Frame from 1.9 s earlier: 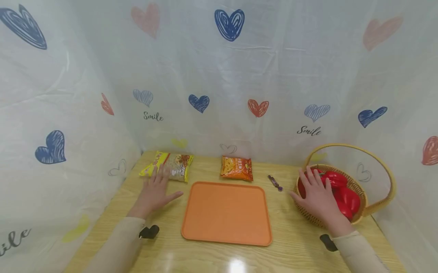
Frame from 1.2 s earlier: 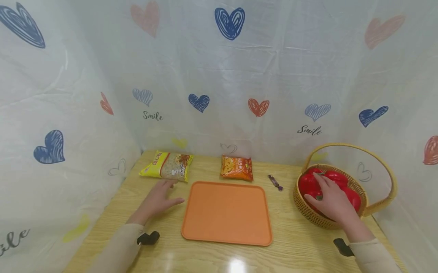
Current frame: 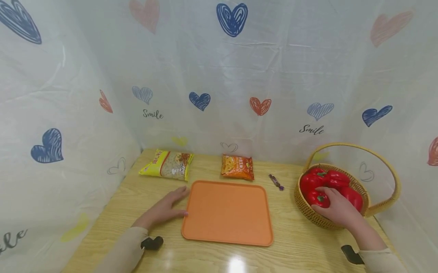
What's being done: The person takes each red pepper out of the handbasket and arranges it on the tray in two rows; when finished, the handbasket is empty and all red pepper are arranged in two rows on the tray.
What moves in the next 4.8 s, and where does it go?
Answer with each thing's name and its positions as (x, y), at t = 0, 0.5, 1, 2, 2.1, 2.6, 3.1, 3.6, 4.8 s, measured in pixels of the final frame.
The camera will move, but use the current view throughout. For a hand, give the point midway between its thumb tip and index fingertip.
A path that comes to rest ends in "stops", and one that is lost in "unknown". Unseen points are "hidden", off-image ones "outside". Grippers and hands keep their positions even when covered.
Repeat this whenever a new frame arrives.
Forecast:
red bell pepper: (318, 199) (318, 199) (319, 197) (317, 189) (316, 188) (305, 188) (291, 189) (279, 190) (248, 189)
right hand: (314, 201) (313, 202) (314, 200) (311, 190) (310, 189) (299, 188) (287, 188) (274, 190) (241, 190)

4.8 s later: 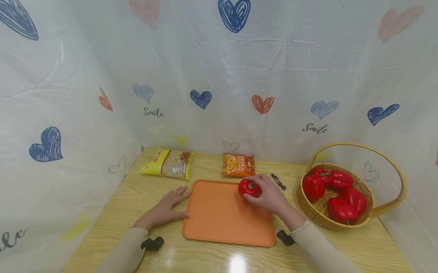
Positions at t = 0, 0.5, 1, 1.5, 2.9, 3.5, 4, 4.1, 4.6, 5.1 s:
red bell pepper: (250, 189) (237, 187) (224, 185) (214, 183) (204, 181) stops
right hand: (243, 190) (231, 188) (217, 186) (207, 184) (198, 182) (196, 183) (196, 183) (196, 183) (199, 182) (206, 183)

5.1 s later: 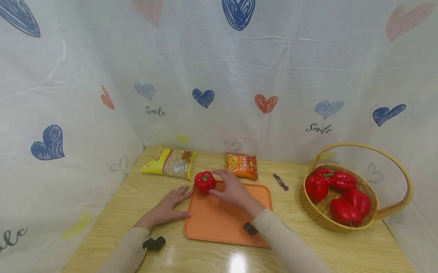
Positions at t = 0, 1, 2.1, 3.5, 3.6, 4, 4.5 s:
right hand: (208, 183) (231, 186) (261, 195) (317, 201) (322, 202) (337, 204) (339, 207)

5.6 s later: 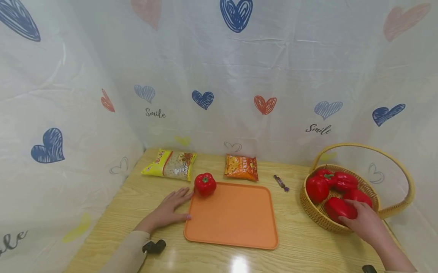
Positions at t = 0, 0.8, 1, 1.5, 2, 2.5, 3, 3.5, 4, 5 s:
red bell pepper: (341, 209) (339, 208) (341, 206) (345, 204) (345, 202) (343, 201) (343, 200) (342, 198) (337, 196) (317, 190)
right hand: (344, 212) (344, 211) (346, 209) (349, 204) (350, 202) (343, 199) (341, 198) (339, 196) (333, 193) (313, 187)

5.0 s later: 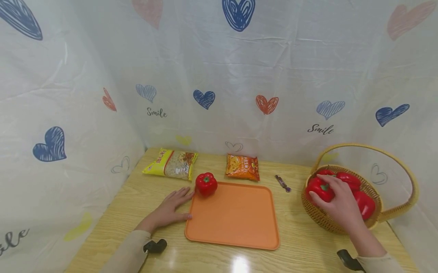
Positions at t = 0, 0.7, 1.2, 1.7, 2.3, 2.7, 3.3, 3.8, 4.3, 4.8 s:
red bell pepper: (320, 190) (299, 189) (282, 190) (270, 191) (255, 191) (248, 189) (235, 187) stops
right hand: (314, 187) (293, 186) (276, 188) (264, 190) (247, 190) (240, 188) (227, 186) stops

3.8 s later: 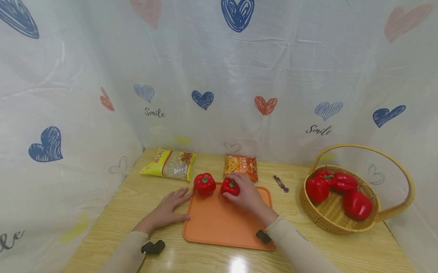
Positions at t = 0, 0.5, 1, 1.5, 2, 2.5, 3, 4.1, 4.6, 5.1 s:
right hand: (222, 188) (223, 188) (225, 187) (234, 186) (246, 186) (260, 189) (284, 188) (318, 187) stops

